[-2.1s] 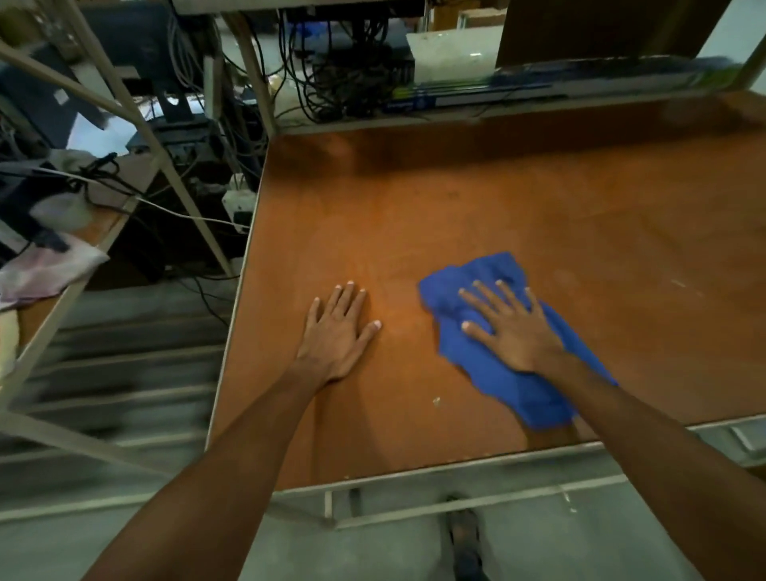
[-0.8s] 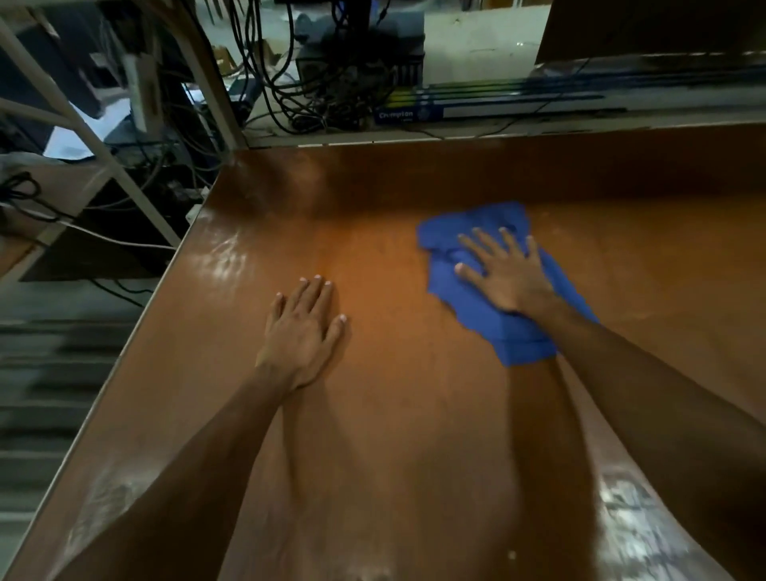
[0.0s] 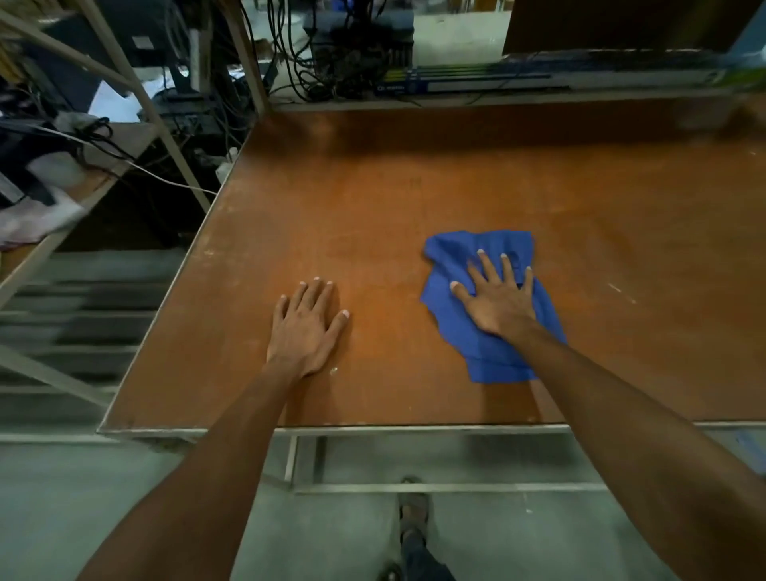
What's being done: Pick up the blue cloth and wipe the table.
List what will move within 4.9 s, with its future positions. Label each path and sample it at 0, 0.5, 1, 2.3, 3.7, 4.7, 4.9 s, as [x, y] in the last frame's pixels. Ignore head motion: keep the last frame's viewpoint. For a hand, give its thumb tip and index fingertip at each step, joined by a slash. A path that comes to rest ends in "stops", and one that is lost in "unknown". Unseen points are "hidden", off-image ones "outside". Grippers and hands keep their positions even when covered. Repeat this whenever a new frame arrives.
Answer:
blue cloth: [491, 304] [512, 385] [554, 325] [529, 193] [669, 375] [659, 236] [632, 212]
left hand: [344, 311]/[329, 284] [341, 310]/[329, 287] [442, 284]/[427, 260] [460, 218]/[445, 198] [496, 320]/[470, 291] [567, 217]/[545, 196] [566, 208]/[544, 189]
right hand: [456, 284]/[471, 259] [473, 383]/[464, 340] [520, 302]/[514, 272] [502, 186]/[494, 168] [635, 381]/[614, 336] [628, 222]/[619, 197] [606, 203]/[595, 179]

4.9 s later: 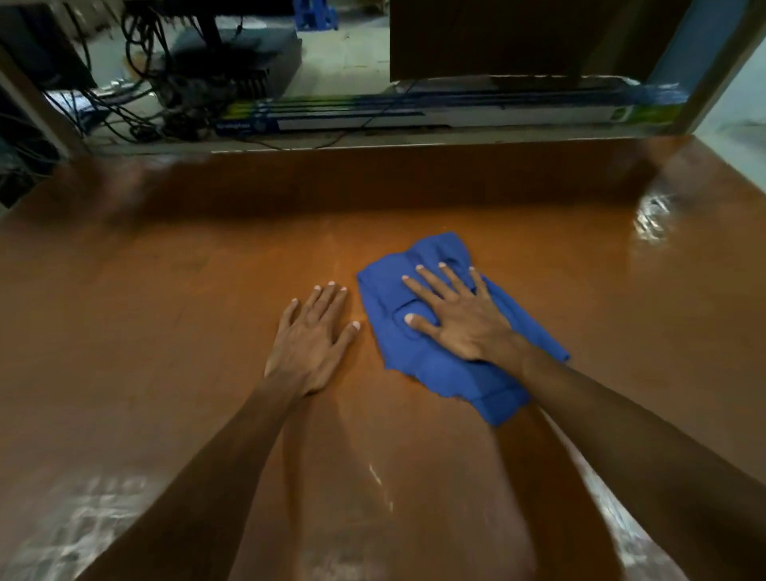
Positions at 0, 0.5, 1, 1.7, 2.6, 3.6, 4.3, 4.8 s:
blue cloth: [452, 323] [477, 242] [502, 339] [526, 549] [735, 575] [756, 313] [729, 218] [739, 214]
left hand: [355, 322]/[343, 287] [354, 322]/[343, 284] [358, 331]/[341, 296] [353, 516]/[340, 451] [475, 511]/[446, 433] [580, 314]/[549, 278] [663, 252]/[638, 217] [662, 251]/[636, 218]
right hand: [413, 314]/[412, 272] [446, 222]/[459, 200] [457, 325]/[459, 282] [466, 539]/[463, 448] [675, 541]/[657, 455] [719, 294]/[699, 258] [697, 200]/[691, 180] [708, 194]/[704, 175]

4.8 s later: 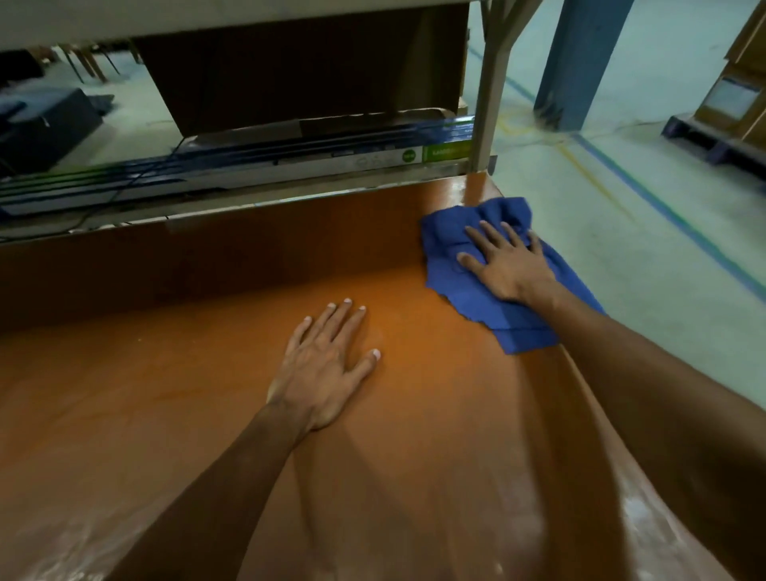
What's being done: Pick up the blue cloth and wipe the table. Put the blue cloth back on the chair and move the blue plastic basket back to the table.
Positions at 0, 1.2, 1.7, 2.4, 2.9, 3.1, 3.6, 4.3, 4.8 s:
blue cloth: [503, 273] outside outside outside hidden hidden outside outside outside
left hand: [375, 350]/[360, 303] outside outside outside unknown
right hand: [460, 255]/[467, 228] outside outside outside unknown

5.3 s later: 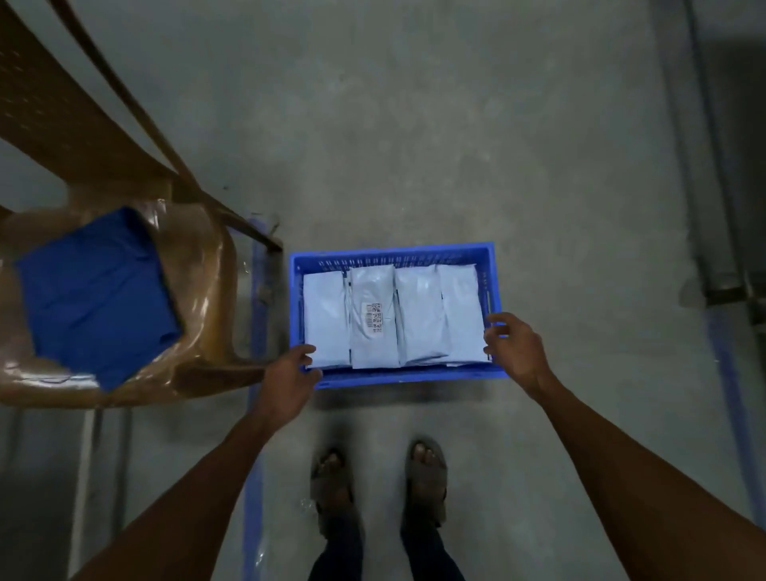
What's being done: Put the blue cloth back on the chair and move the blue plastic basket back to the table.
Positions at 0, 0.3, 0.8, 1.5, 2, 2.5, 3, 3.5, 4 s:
left hand: [318, 374]/[313, 353] [322, 330]/[302, 300] [302, 312]/[291, 280] unknown
right hand: [492, 335]/[486, 322] [485, 309]/[498, 281] [492, 299]/[501, 268] unknown

